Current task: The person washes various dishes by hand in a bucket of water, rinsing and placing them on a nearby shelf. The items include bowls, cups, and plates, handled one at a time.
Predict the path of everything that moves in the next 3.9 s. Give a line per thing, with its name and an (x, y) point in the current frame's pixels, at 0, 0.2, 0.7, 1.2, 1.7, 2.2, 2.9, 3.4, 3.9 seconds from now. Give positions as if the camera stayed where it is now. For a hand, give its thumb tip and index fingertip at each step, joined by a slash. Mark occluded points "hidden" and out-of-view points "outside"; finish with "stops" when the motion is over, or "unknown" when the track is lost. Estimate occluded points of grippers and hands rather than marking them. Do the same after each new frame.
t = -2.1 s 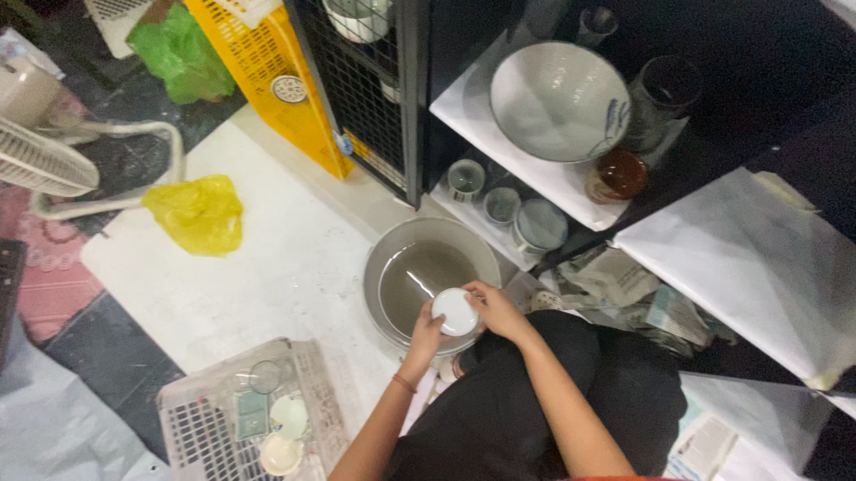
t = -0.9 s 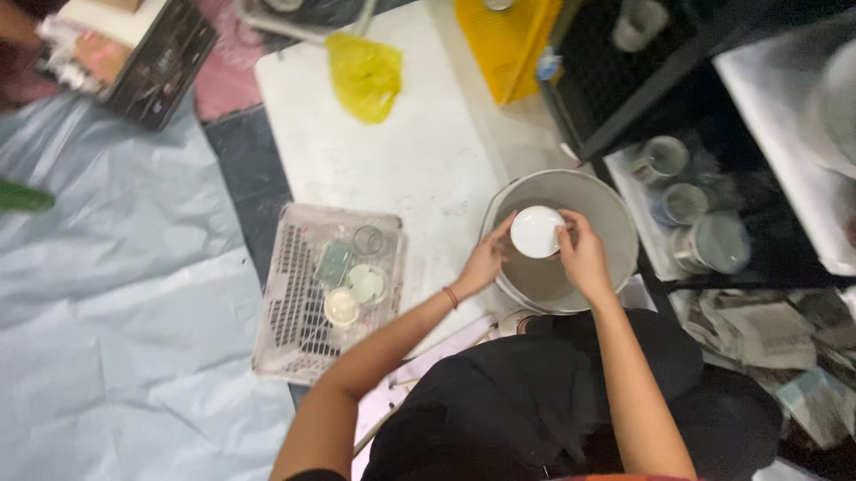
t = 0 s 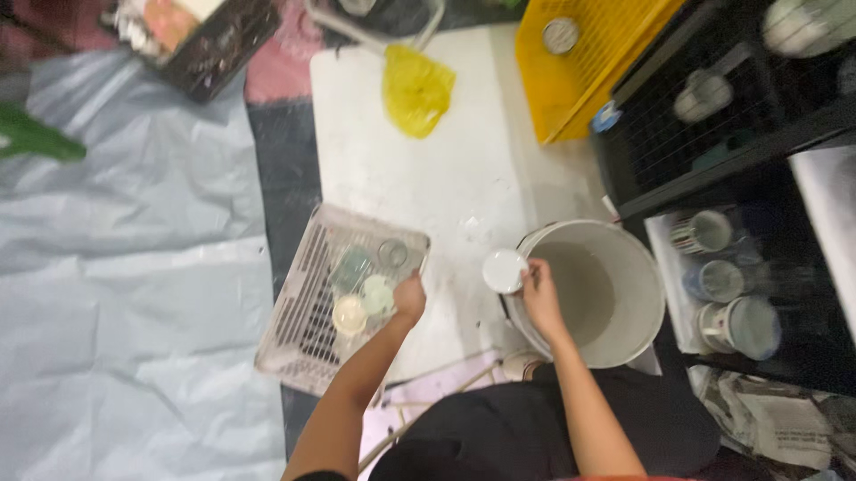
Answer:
small round white ceramic lid: (504, 271) (506, 266) (521, 256) (532, 260) (552, 253) (562, 267) (609, 289) (708, 405) (633, 301)
off-white rectangular plastic basket: (344, 305) (351, 295) (397, 261) (420, 256) (462, 241) stops
left hand: (416, 279)/(416, 265) (420, 264)/(416, 249) (468, 244)/(465, 227) (491, 238)/(490, 220) (549, 253)/(555, 232) (559, 266)/(556, 263) (604, 285)/(603, 278) (705, 394)/(696, 384) (632, 294)/(626, 283)
right hand: (522, 269)/(524, 261) (524, 268)/(526, 263) (536, 263)/(541, 257) (546, 267)/(553, 261) (557, 262)/(566, 257) (567, 284)/(576, 280) (601, 313)/(616, 312) (723, 430)/(719, 419) (688, 378)/(739, 401)

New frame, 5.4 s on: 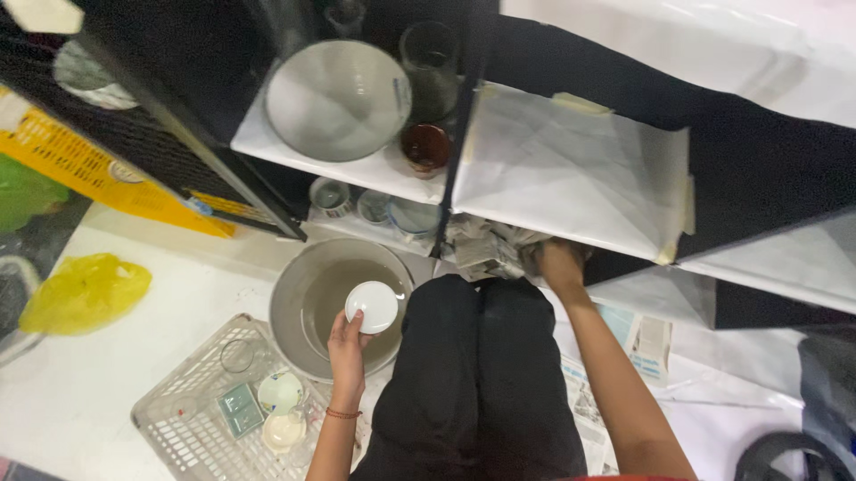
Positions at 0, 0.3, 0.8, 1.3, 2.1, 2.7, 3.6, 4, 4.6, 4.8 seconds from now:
small round white ceramic lid: (370, 307) (361, 311) (364, 316) (370, 347) (377, 333) (379, 332) (356, 325) (364, 313) (377, 315) (385, 306)
left hand: (357, 313)/(358, 304) (348, 319)/(351, 311) (355, 328)/(353, 320) (361, 344)/(360, 334) (351, 331)/(367, 318) (351, 321)/(370, 306) (331, 316)/(355, 304) (344, 310)/(356, 297) (367, 309)/(363, 316) (370, 301)/(375, 308)
right hand: (541, 254)/(545, 241) (543, 252)/(548, 232) (445, 298)/(445, 276) (368, 303)/(369, 304) (419, 292)/(421, 290) (357, 332)/(360, 334) (392, 346)/(355, 315) (394, 318)/(376, 301) (407, 278)/(408, 288) (389, 297)/(384, 309)

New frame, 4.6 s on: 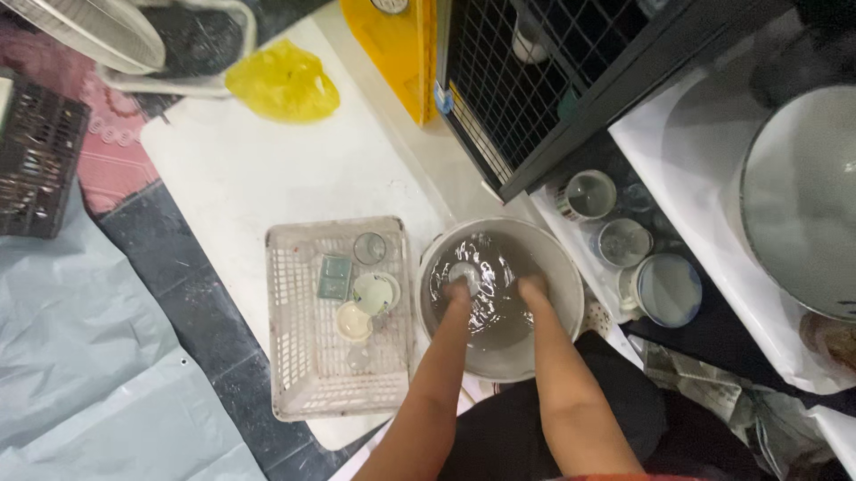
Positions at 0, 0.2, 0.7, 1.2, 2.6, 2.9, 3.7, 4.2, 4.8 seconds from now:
small round white ceramic lid: (463, 277) (474, 274) (472, 256) (478, 264) (462, 274) (458, 285) (472, 279) (470, 286) (464, 289)
left hand: (460, 266)/(447, 266) (467, 262)/(461, 267) (454, 253)/(467, 250) (457, 261)/(468, 259) (444, 265)/(458, 264) (437, 267)/(456, 268) (447, 260)/(490, 255) (458, 265)/(469, 280) (452, 267)/(466, 269)
right hand: (515, 269)/(506, 275) (487, 272)/(474, 277) (500, 297)/(484, 253) (481, 293)/(465, 259) (513, 251)/(495, 257) (515, 279)/(494, 285) (460, 286)/(480, 253) (474, 277)/(478, 267) (469, 277)/(464, 283)

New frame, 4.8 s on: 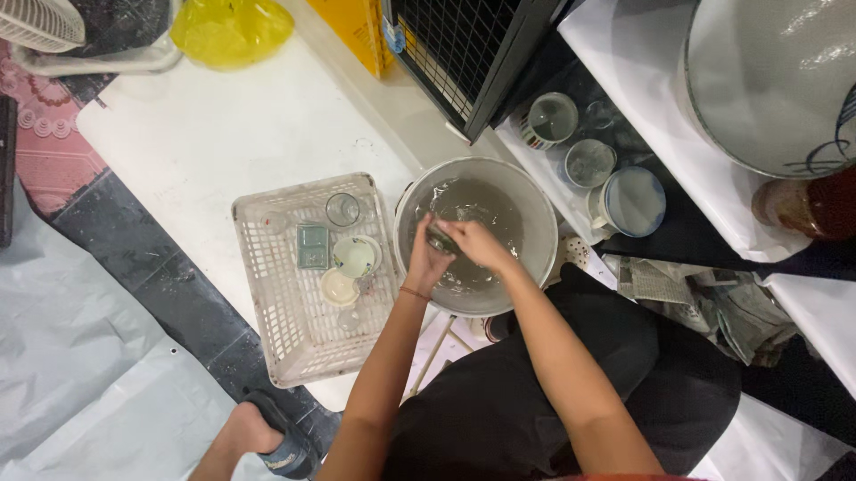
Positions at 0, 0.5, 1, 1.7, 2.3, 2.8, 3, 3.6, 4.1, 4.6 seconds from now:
small round white ceramic lid: (440, 239) (432, 243) (426, 221) (440, 235) (448, 225) (454, 225) (452, 229) (432, 232) (433, 238) (437, 236)
right hand: (442, 225)/(439, 233) (494, 225)/(483, 240) (466, 212)/(457, 230) (490, 226)/(497, 226) (449, 264)/(438, 223) (471, 257)/(460, 225) (464, 266)/(451, 236) (483, 207)/(479, 211) (461, 229)/(453, 239) (486, 232)/(490, 238)

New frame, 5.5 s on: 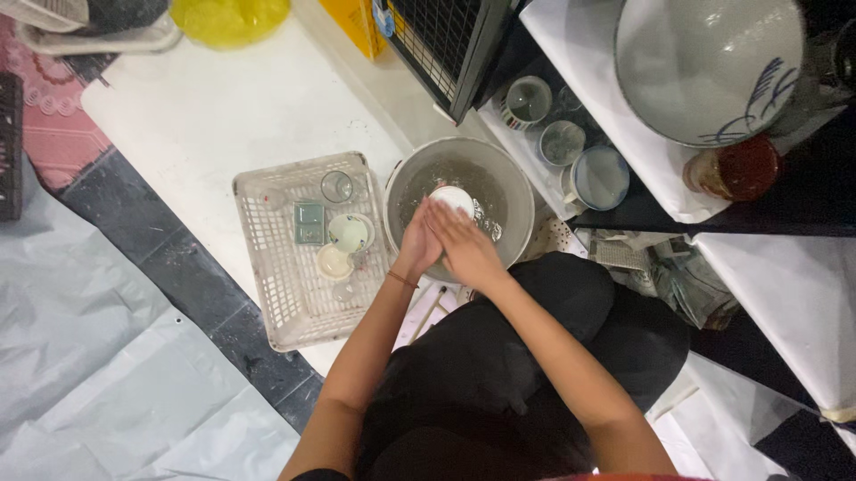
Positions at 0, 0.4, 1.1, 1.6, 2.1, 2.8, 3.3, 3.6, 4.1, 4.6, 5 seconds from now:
small round white ceramic lid: (451, 207) (443, 205) (449, 214) (439, 218) (447, 222) (458, 228) (446, 238) (456, 228) (432, 219) (414, 217) (443, 225)
left hand: (424, 196)/(444, 183) (425, 197)/(445, 195) (435, 218)/(437, 211) (438, 219)/(427, 209) (442, 220)/(436, 204) (446, 215)/(448, 214) (432, 206)/(433, 218) (455, 221)/(451, 206) (426, 203)/(435, 202) (423, 203)/(421, 199) (429, 205)/(448, 208)
right hand: (448, 256)/(435, 208) (456, 257)/(437, 229) (461, 212)/(466, 206) (455, 215)/(459, 209) (463, 215)/(462, 217) (478, 207)/(463, 213) (469, 212)/(463, 227) (467, 211)/(465, 221) (485, 171)/(467, 189) (447, 223)/(442, 235) (461, 220)/(458, 212)

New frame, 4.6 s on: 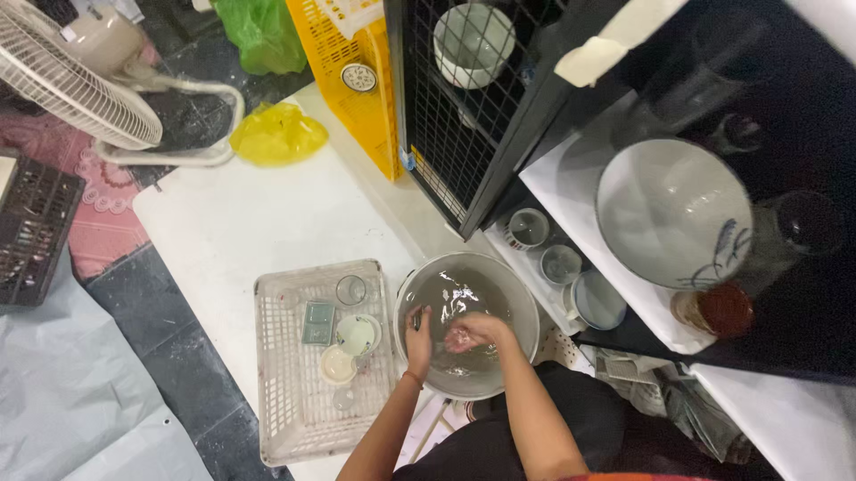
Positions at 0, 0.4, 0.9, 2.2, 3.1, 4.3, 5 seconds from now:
small round white ceramic lid: (417, 321) (445, 331) (443, 332) (433, 315) (438, 306) (427, 322) (425, 322)
left hand: (426, 308)/(424, 303) (431, 310)/(450, 314) (433, 310)/(450, 312) (414, 305)/(441, 297) (422, 290)/(442, 285) (418, 310)/(428, 304) (413, 309)/(429, 305)
right hand: (448, 327)/(443, 339) (461, 327)/(459, 319) (523, 146)/(582, 131) (422, 360)/(433, 326) (444, 334)/(442, 319) (472, 271)/(472, 275) (425, 321)/(421, 329)

